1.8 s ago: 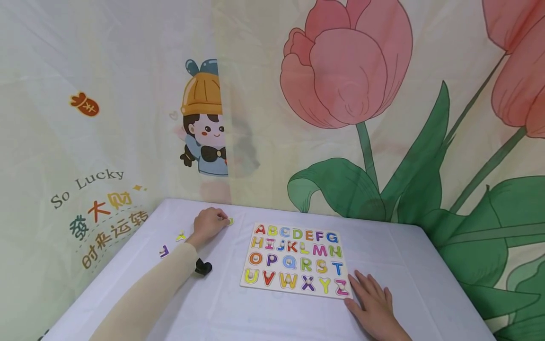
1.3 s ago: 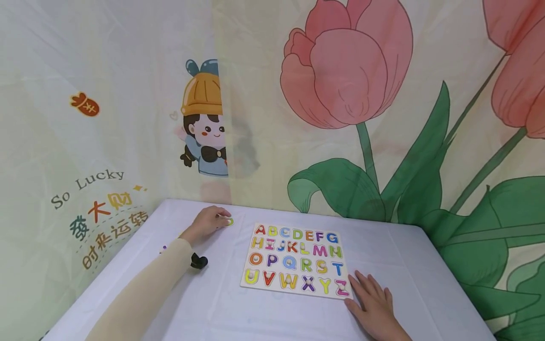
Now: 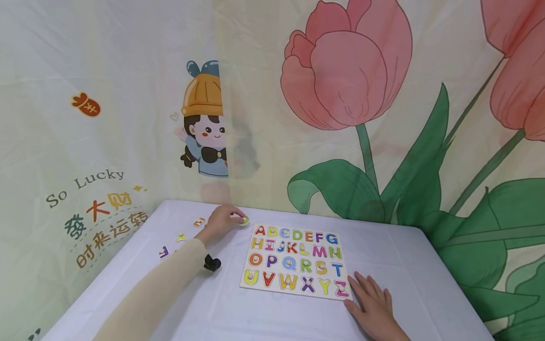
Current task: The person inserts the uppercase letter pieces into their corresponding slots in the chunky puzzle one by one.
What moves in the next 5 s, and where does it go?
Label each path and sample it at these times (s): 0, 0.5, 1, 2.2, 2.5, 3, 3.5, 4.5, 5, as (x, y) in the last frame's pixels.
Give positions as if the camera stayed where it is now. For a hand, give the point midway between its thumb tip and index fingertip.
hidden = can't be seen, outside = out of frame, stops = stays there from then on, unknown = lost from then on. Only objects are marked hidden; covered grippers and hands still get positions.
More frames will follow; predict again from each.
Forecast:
green letter D piece: (244, 222) (276, 230) (297, 235) stops
left hand: (242, 220) (276, 228) (294, 233) (297, 234) (297, 235) (295, 235) (294, 232) (257, 217) (223, 216)

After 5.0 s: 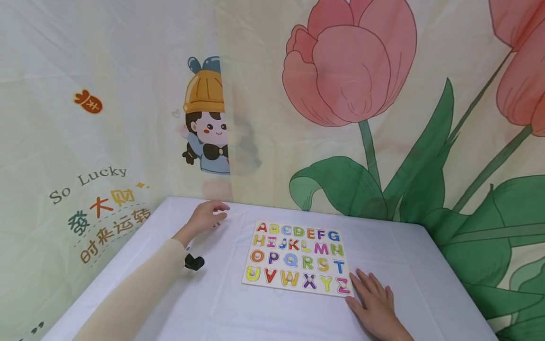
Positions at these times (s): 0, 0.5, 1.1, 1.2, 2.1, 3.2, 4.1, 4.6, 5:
pink letter M piece: (216, 224) (216, 224) (214, 224) (214, 224) (259, 227) (321, 248) stops
left hand: (224, 213) (206, 222) (209, 224) (209, 225) (254, 227) (319, 248) (319, 246) (296, 233) (249, 233)

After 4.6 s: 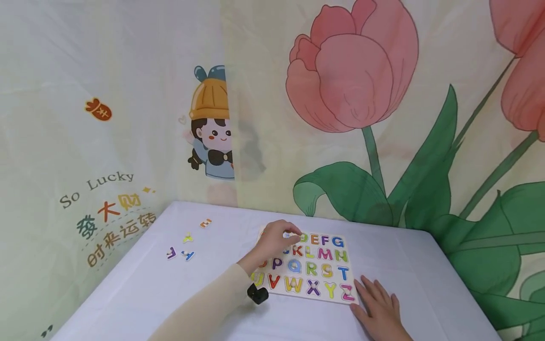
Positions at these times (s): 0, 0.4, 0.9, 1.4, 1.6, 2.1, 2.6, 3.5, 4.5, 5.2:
blue letter T piece: (187, 255) (187, 255) (187, 255) (187, 255) (188, 255) (189, 257) (189, 255) (190, 256) (231, 245) (319, 257)
left hand: (299, 238) (252, 237) (188, 247) (184, 254) (184, 253) (182, 256) (182, 259) (183, 259) (226, 249) (316, 262)

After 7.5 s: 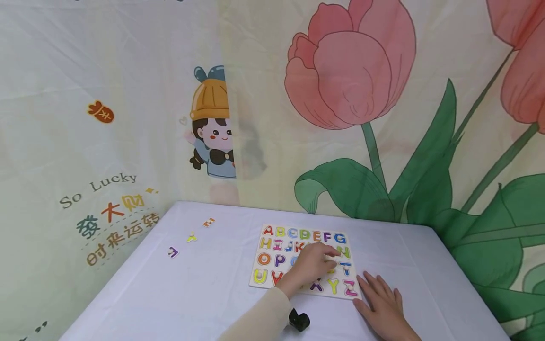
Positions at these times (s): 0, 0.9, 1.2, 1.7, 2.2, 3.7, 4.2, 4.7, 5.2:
purple letter F piece: (173, 252) (173, 252) (173, 252) (173, 252) (173, 251) (175, 253) (177, 253) (176, 252) (186, 247)
left hand: (337, 260) (246, 250) (209, 246) (175, 248) (169, 251) (171, 255) (171, 256) (171, 256) (181, 250)

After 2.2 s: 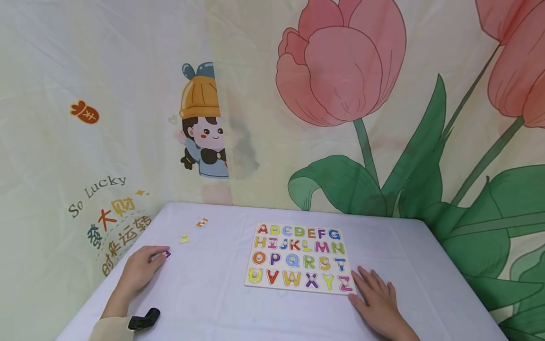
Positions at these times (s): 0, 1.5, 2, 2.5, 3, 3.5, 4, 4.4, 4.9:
purple letter F piece: (166, 254) (168, 255) (169, 256) (169, 255) (179, 249) (201, 241) (229, 237) (255, 234) (289, 234)
left hand: (162, 254) (164, 257) (164, 259) (164, 258) (174, 252) (197, 244) (227, 239) (252, 236) (289, 237)

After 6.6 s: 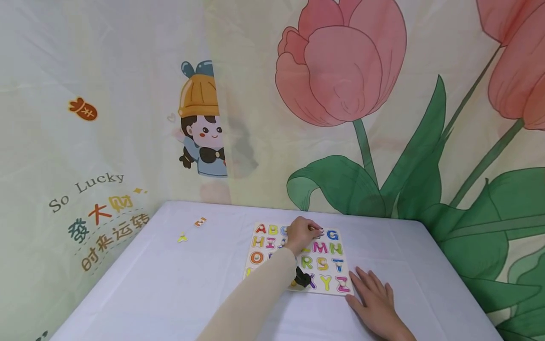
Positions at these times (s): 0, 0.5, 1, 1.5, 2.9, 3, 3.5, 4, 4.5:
left hand: (320, 232) (320, 233) (320, 232) (310, 228) (195, 220) (195, 221) (197, 221) (196, 221) (202, 220)

